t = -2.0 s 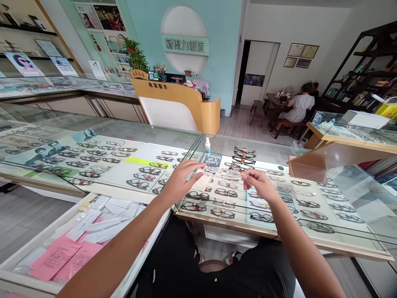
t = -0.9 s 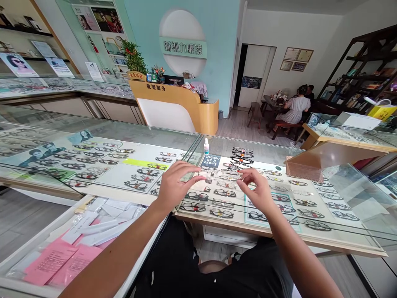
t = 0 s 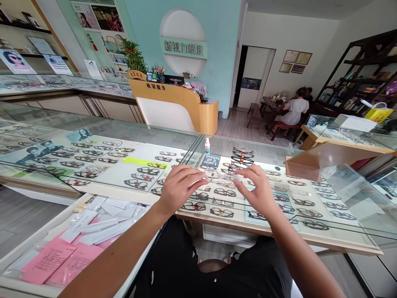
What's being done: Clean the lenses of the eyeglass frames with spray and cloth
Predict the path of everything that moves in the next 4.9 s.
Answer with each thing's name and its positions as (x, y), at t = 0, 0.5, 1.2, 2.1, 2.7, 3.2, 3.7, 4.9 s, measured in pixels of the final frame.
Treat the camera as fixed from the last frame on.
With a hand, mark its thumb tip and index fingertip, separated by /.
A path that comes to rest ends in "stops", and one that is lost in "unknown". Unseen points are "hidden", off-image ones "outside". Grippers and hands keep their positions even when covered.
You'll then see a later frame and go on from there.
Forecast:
clear-framed eyeglasses: (221, 177) (230, 162) (240, 148) stops
white drawer with pink papers: (76, 245) (76, 245) (76, 245) (76, 245) (95, 253) (101, 244) (114, 228) hidden
left hand: (206, 181)/(206, 177) (208, 179)/(206, 164) (200, 184)/(196, 172) (181, 184)/(182, 182) (62, 287)/outside (79, 259)/(13, 287) (101, 233)/(54, 248) unknown
right hand: (235, 181)/(234, 175) (239, 162)/(238, 162) (241, 146)/(244, 143) (243, 157)/(241, 155) (242, 157)/(241, 156) (246, 155)/(245, 153) (246, 154)/(245, 153) (249, 152)/(247, 151)

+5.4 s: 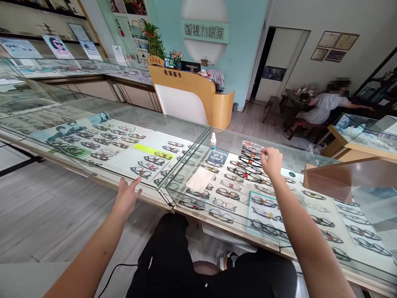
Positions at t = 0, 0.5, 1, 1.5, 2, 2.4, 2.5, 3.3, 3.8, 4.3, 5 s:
cream cleaning cloth: (200, 180) (200, 180) (200, 180) (211, 159) (235, 144) (244, 154) (244, 155) (245, 156) (247, 159) (248, 155) (243, 149)
right hand: (264, 154)/(261, 154) (261, 150)/(259, 153) (269, 154)/(267, 157) (268, 155)/(265, 157) (266, 154)/(264, 157) (251, 154)/(252, 160) (251, 154)/(252, 160) (246, 157)/(247, 156) (253, 155)/(253, 149) (261, 151)/(259, 150) (260, 151)/(263, 149)

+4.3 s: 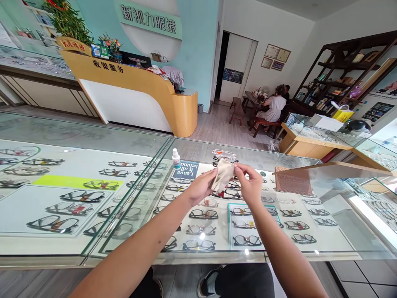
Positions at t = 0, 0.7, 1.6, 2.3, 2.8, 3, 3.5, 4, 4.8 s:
cream cleaning cloth: (223, 175) (216, 169) hidden (184, 190) (174, 209) stops
black-framed eyeglasses with red tag: (223, 195) (223, 195) (221, 194) (222, 184) (217, 176) (218, 171) (220, 173) (223, 171) (229, 167)
right hand: (237, 168)/(234, 166) (236, 168)/(238, 163) (226, 185)/(227, 187) (227, 187)/(228, 188) (227, 176)/(223, 174) (230, 173)/(226, 171) (224, 173)/(224, 178) (232, 169)/(231, 174) (234, 170)/(233, 173)

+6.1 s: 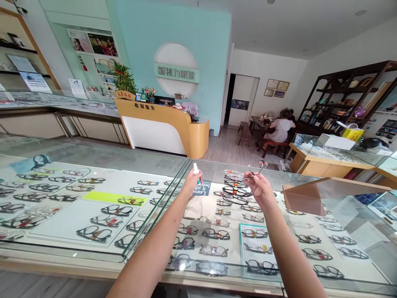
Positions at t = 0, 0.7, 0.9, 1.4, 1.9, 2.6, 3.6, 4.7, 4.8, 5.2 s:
cream cleaning cloth: (194, 208) (194, 208) (194, 208) (194, 208) (194, 208) (208, 204) (219, 172) (224, 174) stops
black-framed eyeglasses with red tag: (254, 174) (224, 193) (226, 190) (236, 178) (242, 178) (244, 176) (228, 187) (224, 190) stops
small white spray bottle: (197, 175) (216, 184) (217, 184) (221, 187) (195, 175) stops
left hand: (203, 170)/(200, 174) (218, 175)/(215, 193) (219, 175)/(215, 193) (224, 180)/(219, 196) (198, 178)/(196, 176) (206, 204)/(207, 194) (217, 172)/(218, 172) (226, 177)/(226, 168) (227, 176)/(226, 168) (227, 177)/(224, 182)
right hand: (252, 175)/(252, 175) (223, 188)/(226, 192) (226, 187)/(228, 191) (237, 178)/(237, 183) (242, 177)/(243, 181) (244, 176)/(245, 180) (229, 184)/(231, 189) (223, 188)/(225, 192) stops

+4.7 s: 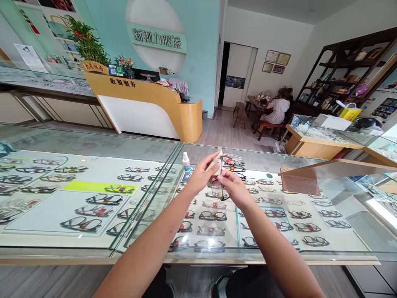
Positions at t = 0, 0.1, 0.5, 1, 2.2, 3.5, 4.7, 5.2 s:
cream cleaning cloth: (215, 166) (215, 166) (216, 165) (215, 165) (216, 167) (218, 167) (220, 180) (228, 180)
left hand: (221, 163)/(220, 153) (221, 162)/(221, 153) (222, 164)/(218, 169) (220, 164)/(218, 168) (217, 162)/(218, 169) (223, 170)/(219, 169) (217, 161)/(215, 162) (218, 161)/(214, 163)

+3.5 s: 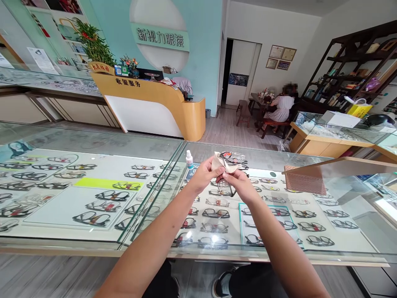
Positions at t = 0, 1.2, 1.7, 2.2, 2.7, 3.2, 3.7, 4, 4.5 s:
cream cleaning cloth: (221, 164) (218, 167) (219, 167) (206, 152) (210, 157) (214, 161) (215, 163) (212, 163) (213, 166)
black-framed eyeglasses with red tag: (225, 174) (222, 169) (223, 169) (214, 154) (217, 168) (221, 171) stops
left hand: (226, 167)/(222, 166) (220, 158)/(218, 160) (221, 159)/(218, 161) (215, 156)/(213, 156) (217, 156)/(216, 158) (223, 166)/(222, 161) (223, 167)/(221, 161) (214, 155)/(216, 163) (215, 155)/(217, 164)

